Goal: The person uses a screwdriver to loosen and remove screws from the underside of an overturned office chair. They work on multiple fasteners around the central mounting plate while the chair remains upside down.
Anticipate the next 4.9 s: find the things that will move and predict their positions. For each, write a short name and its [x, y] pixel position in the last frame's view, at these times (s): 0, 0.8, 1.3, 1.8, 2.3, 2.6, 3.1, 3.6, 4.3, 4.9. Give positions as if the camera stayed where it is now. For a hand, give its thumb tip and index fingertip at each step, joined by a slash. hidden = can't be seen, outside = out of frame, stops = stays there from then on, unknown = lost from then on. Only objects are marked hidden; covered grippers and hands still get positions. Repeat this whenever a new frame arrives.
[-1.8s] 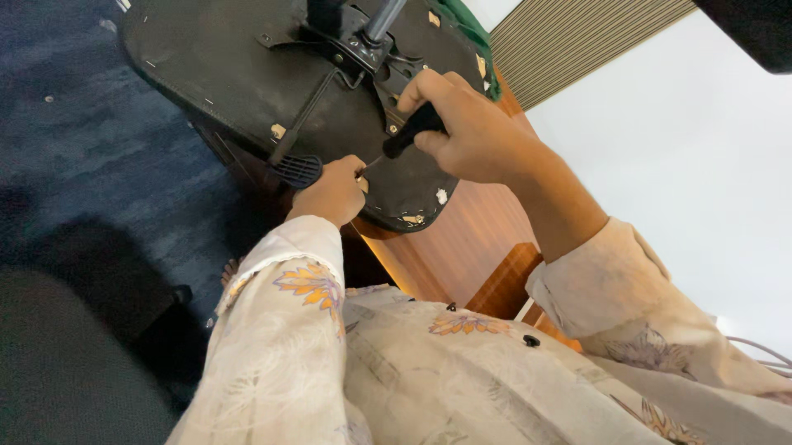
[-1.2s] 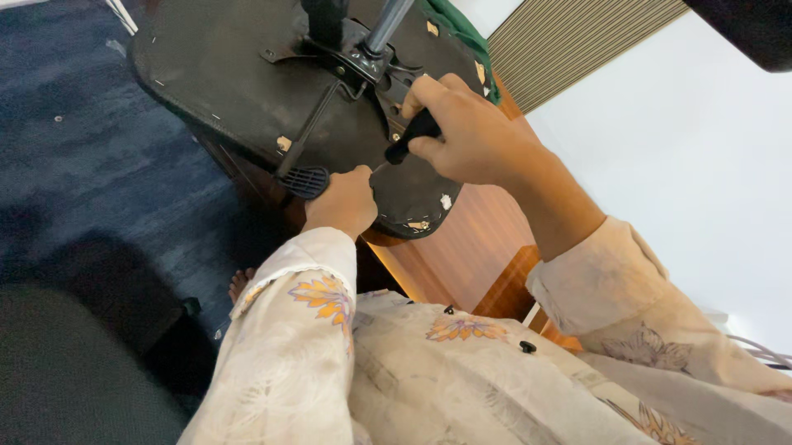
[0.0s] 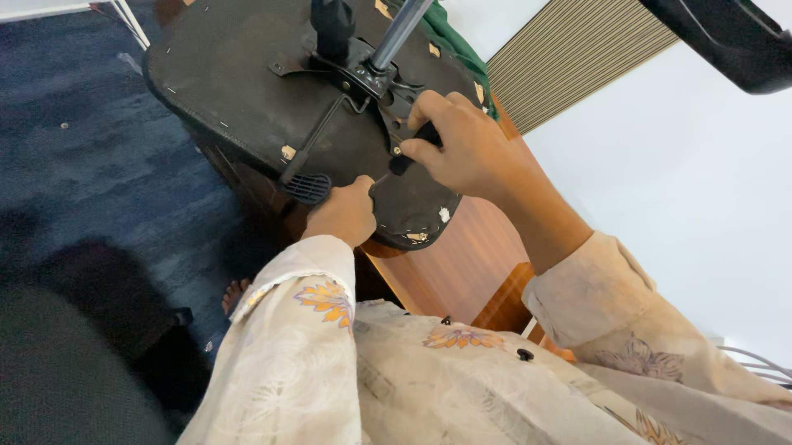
left hand: [365, 207]/[365, 192] [366, 210]/[369, 193] [364, 210]/[366, 196] [363, 210]/[363, 195] [366, 211]/[366, 194] [364, 211]/[366, 193] [365, 211]/[366, 192] [407, 171]/[390, 145] [411, 161]/[404, 127] [413, 160]/[405, 141]
right hand: [408, 150]/[421, 128] [418, 166]/[411, 132] [402, 157]/[410, 132] [390, 145]/[403, 126] [401, 154]/[403, 131] [397, 149]/[405, 128] [395, 145]/[409, 123] [410, 149]/[403, 118] [411, 145]/[407, 126] [416, 147]/[410, 124]

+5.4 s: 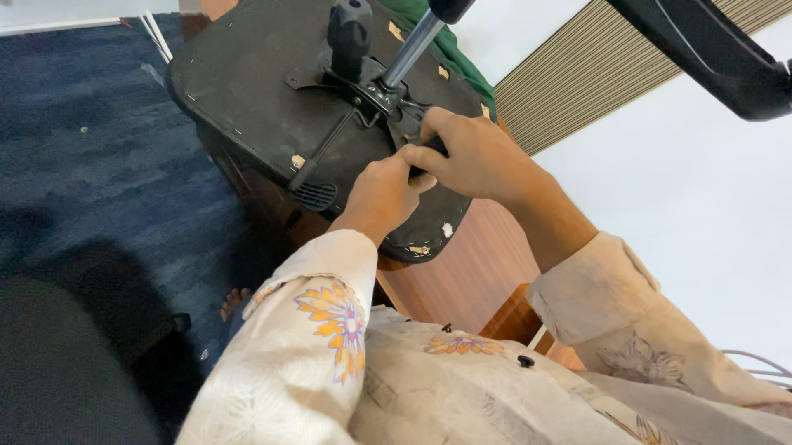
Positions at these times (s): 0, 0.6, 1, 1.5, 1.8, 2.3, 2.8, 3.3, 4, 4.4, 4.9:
left hand: [432, 176]/[417, 164] [426, 178]/[414, 161] [420, 180]/[410, 169] [417, 177]/[406, 170] [417, 182]/[407, 165] [413, 182]/[407, 164] [416, 182]/[408, 158] [416, 185]/[408, 163] [411, 184]/[410, 165] [411, 184]/[404, 154] [409, 183]/[402, 163]
right hand: [411, 154]/[430, 145] [411, 154]/[433, 144] [423, 171]/[422, 145] [400, 163]/[419, 149] [419, 177]/[411, 157] [405, 161]/[413, 143] [408, 152]/[418, 135] [423, 169]/[413, 146] [426, 168]/[419, 139] [401, 152]/[414, 137] [411, 161]/[414, 140]

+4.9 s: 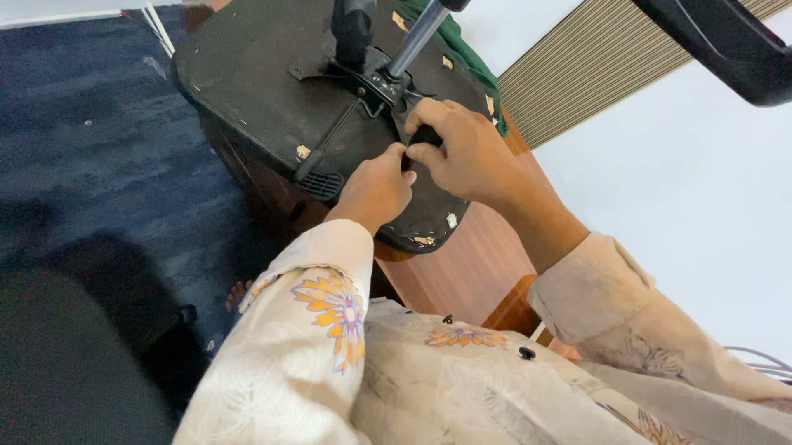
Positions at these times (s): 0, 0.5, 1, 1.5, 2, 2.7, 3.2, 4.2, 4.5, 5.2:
left hand: [410, 176]/[403, 155] [410, 176]/[403, 156] [421, 169]/[402, 157] [420, 176]/[404, 157] [412, 176]/[401, 167] [415, 176]/[402, 164] [410, 180]/[400, 162] [410, 176]/[399, 157] [409, 176]/[400, 164] [402, 193]/[392, 175]

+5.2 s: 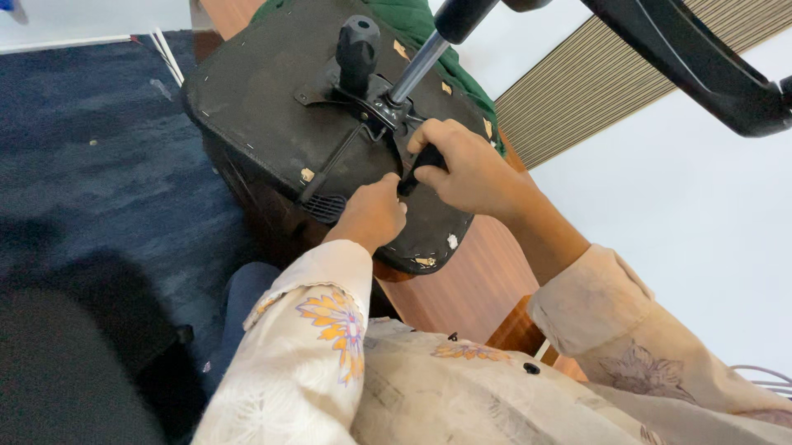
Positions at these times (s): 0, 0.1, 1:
left hand: [404, 206]/[395, 188] [400, 211]/[391, 194] [381, 339]/[382, 333]

